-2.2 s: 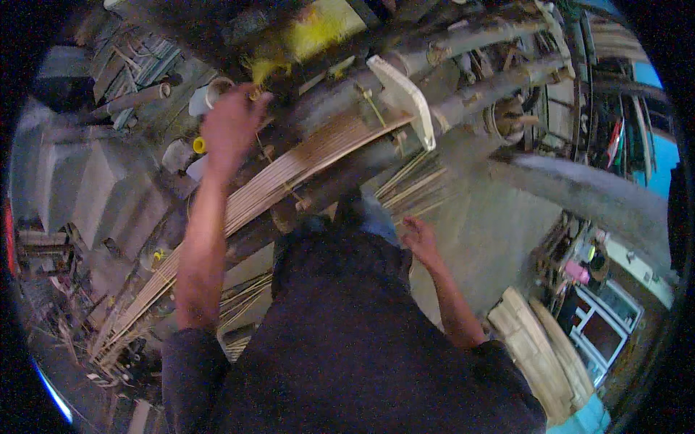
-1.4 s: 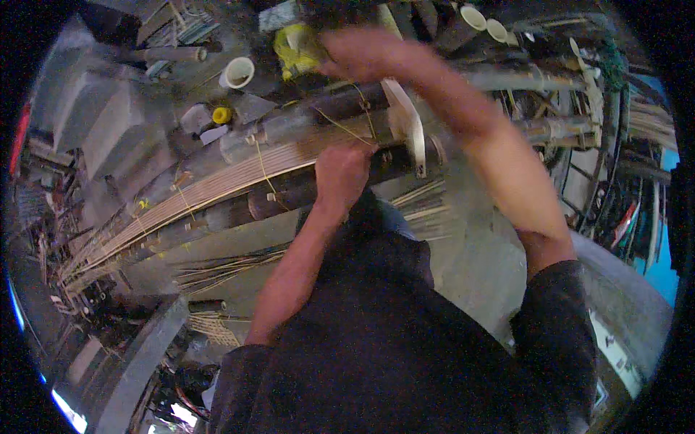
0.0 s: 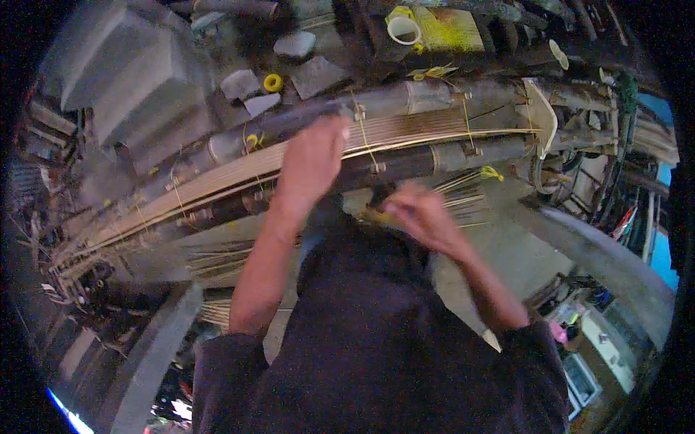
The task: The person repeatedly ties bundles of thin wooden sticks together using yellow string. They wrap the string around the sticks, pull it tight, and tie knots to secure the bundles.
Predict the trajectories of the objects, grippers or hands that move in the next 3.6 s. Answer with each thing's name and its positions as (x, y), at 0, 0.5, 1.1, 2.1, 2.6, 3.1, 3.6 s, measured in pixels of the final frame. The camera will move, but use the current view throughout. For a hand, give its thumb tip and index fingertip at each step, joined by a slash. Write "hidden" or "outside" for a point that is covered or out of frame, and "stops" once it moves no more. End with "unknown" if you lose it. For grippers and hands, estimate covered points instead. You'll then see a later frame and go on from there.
yellow string hank: (376, 217) (340, 79) (334, 41) (334, 81) (334, 81) hidden hidden
yellow string hank: (253, 141) (253, 141) (253, 141) (253, 141) (258, 262) (237, 226) hidden
yellow string hank: hidden hidden hidden (222, 84) (255, 141) (206, 162) (206, 162)
yellow string hank: hidden hidden hidden hidden hidden (160, 264) (124, 169)
left hand: (351, 138)/(344, 122) (369, 138)/(361, 135) (346, 59)/(343, 70) (259, 171)/(253, 169) (254, 67)/(255, 81) (165, 169)/(169, 153) (186, 201)/(185, 196)
right hand: (387, 211)/(385, 206) (338, 49)/(343, 64) (350, 240)/(338, 230) (220, 111)/(225, 117) (259, 248)/(265, 241) (195, 246)/(194, 238) (158, 158)/(169, 154)

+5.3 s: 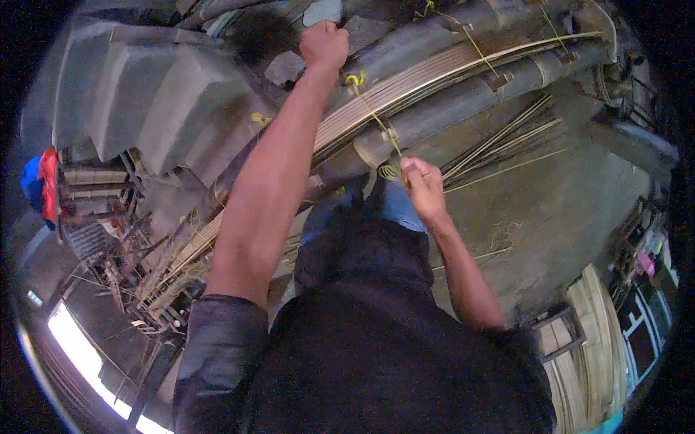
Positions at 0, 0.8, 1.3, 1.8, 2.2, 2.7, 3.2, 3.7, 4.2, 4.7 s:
yellow string hank: (354, 80) (183, 207) hidden hidden hidden hidden hidden hidden hidden hidden
yellow string hank: hidden (239, 270) (204, 165) hidden hidden hidden hidden hidden hidden hidden
yellow string hank: hidden hidden (187, 199) (264, 262) hidden hidden hidden hidden hidden hidden
yellow string hank: hidden hidden hidden hidden hidden (176, 196) (157, 211) hidden hidden hidden
yellow string hank: hidden hidden hidden hidden (178, 220) (178, 220) (236, 288) hidden hidden hidden
yellow string hank: hidden hidden hidden hidden hidden hidden hidden hidden (193, 297) (149, 202)
left hand: (343, 32)/(335, 38) (239, 208)/(237, 198) (248, 199)/(248, 195) (215, 132)/(226, 139) (174, 199)/(179, 189) (218, 226)/(217, 224) (165, 224)/(182, 221) (208, 219)/(210, 211) (180, 250)/(183, 242) (194, 246)/(194, 242)
right hand: (406, 164)/(403, 178) (226, 261)/(228, 253) (195, 191)/(206, 181) (252, 208)/(239, 203) (243, 263)/(248, 248) (164, 195)/(172, 183) (238, 264)/(231, 259) (320, 259)/(323, 257) (183, 284)/(183, 278) (169, 225)/(173, 217)

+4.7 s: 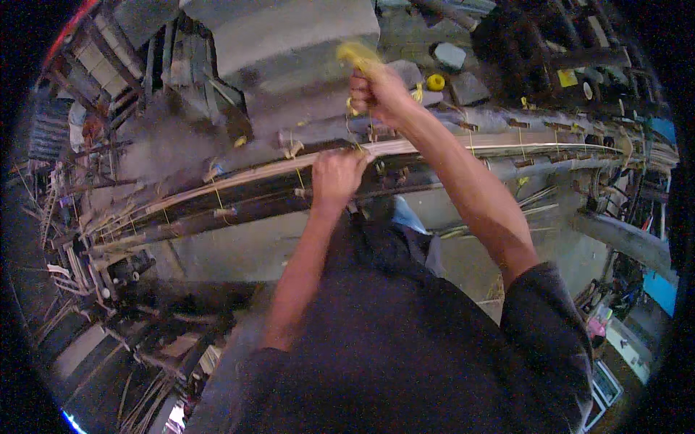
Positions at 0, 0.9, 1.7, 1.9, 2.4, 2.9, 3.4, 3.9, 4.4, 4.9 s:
yellow string hank: hidden hidden (256, 127) (271, 134) (303, 241) hidden hidden hidden hidden hidden
yellow string hank: hidden hidden hidden hidden hidden hidden (264, 317) (260, 114) hidden hidden
yellow string hank: hidden hidden hidden hidden hidden (232, 142) (232, 142) (200, 228) (177, 236) (152, 246)
left hand: (370, 160)/(361, 157) (299, 91)/(302, 89) (311, 162)/(304, 159) (302, 169)/(297, 168) (302, 97)/(300, 110) (187, 352)/(189, 348) (236, 184)/(233, 181) (228, 187)/(228, 184) (225, 117)/(228, 125) (119, 301)/(121, 295)
right hand: (356, 107)/(357, 105) (447, 188)/(447, 183) (283, 87)/(297, 93) (281, 183)/(287, 187) (323, 221)/(317, 208) (248, 263)/(252, 253) (171, 129)/(183, 120) (204, 203)/(206, 200) (197, 291)/(188, 279) (206, 269)/(214, 248)

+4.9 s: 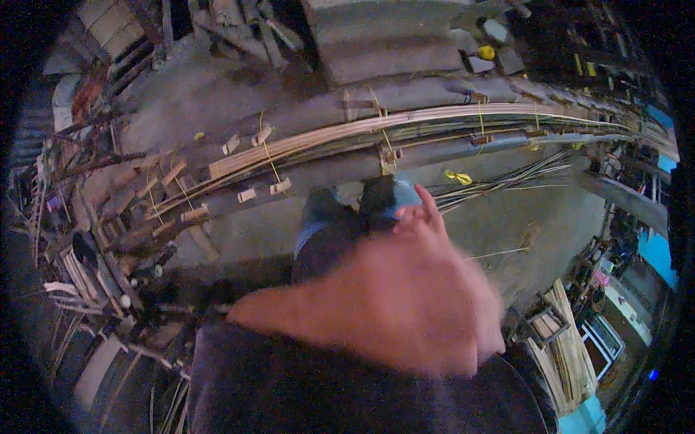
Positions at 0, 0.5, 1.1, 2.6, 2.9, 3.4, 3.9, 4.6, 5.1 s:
yellow string hank: hidden (235, 94) (400, 54) (340, 83) hidden hidden hidden hidden hidden
yellow string hank: hidden hidden hidden (270, 87) (283, 78) (172, 144) hidden hidden hidden
yellow string hank: hidden hidden hidden hidden hidden (192, 218) (192, 218) (217, 295) (203, 143)
yellow string hank: hidden hidden hidden hidden hidden hidden (188, 133) (188, 133) (193, 199)
left hand: (459, 293)/(473, 273) (385, 122)/(375, 119) (384, 70)/(377, 84) (252, 122)/(267, 134) (267, 72)/(263, 82) (86, 181)/(96, 173) (96, 218)/(103, 212) (195, 190)/(197, 173) (203, 176)/(204, 176)
right hand: (401, 221)/(404, 193) (322, 39)/(337, 37) (355, 216)/(364, 214) (273, 225)/(264, 218) (315, 171)/(310, 163) (184, 198)/(182, 188) (196, 180)/(199, 172) (171, 220)/(179, 209) (173, 198)/(179, 189)

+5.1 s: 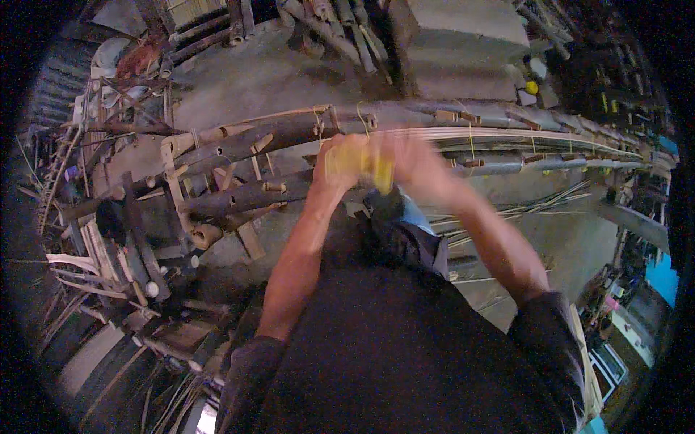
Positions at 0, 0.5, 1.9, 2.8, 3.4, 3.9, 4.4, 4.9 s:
yellow string hank: (423, 111) (392, 36) hidden hidden hidden (365, 100) hidden hidden
yellow string hank: (364, 168) (371, 238) (372, 190) (372, 190) (372, 190) (372, 190) (372, 190) hidden
yellow string hank: hidden hidden (336, 68) (320, 72) (349, 63) (301, 106) (349, 59) (335, 96)
yellow string hank: hidden hidden (278, 109) (278, 109) (278, 109) (288, 240) (322, 198) (374, 199)
left hand: (375, 148)/(366, 149) (376, 62)/(367, 76) (328, 155)/(320, 152) (326, 154)/(321, 148) (334, 152)/(332, 152) (307, 151)/(312, 150) (340, 75)/(327, 74) (292, 177)/(297, 150)
right hand: (368, 156)/(363, 151) (368, 250)/(351, 231) (316, 78)/(333, 84) (324, 36)/(315, 38) (353, 24)/(346, 28) (292, 239)/(303, 238) (306, 240)/(309, 233) (286, 298)/(279, 284)

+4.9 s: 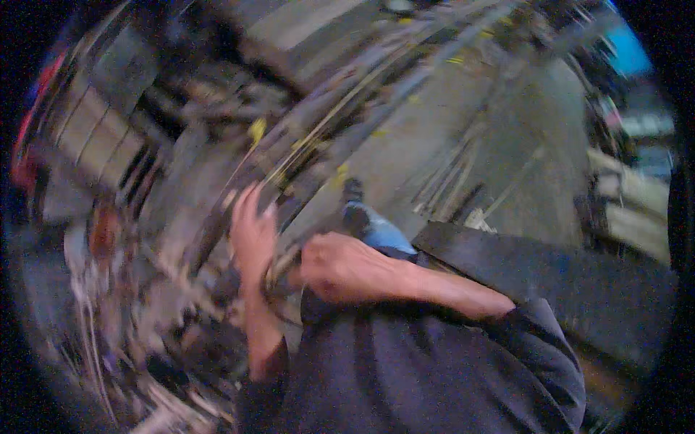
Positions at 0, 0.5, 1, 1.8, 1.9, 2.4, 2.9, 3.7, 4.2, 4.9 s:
long thin bamboo strip: hidden hidden (475, 145) (507, 118) (519, 110) (518, 45) (454, 39) (502, 0) hidden hidden
left hand: (272, 209)/(261, 188) (394, 147)/(396, 144) (450, 43)/(441, 26) (451, 62)/(447, 52) (473, 76)/(469, 66) (449, 124)/(450, 124) (368, 127)/(363, 121) (412, 12)/(396, 9) (537, 50)/(535, 52) (568, 11)/(569, 11)
right hand: (331, 295)/(315, 286) (440, 195)/(436, 188) (448, 171)/(448, 174) (461, 187)/(459, 191) (490, 163)/(487, 166) (507, 62)/(503, 66) (442, 50)/(437, 51) (458, 173)/(458, 180) (519, 79)/(516, 82) (530, 96)/(531, 97)

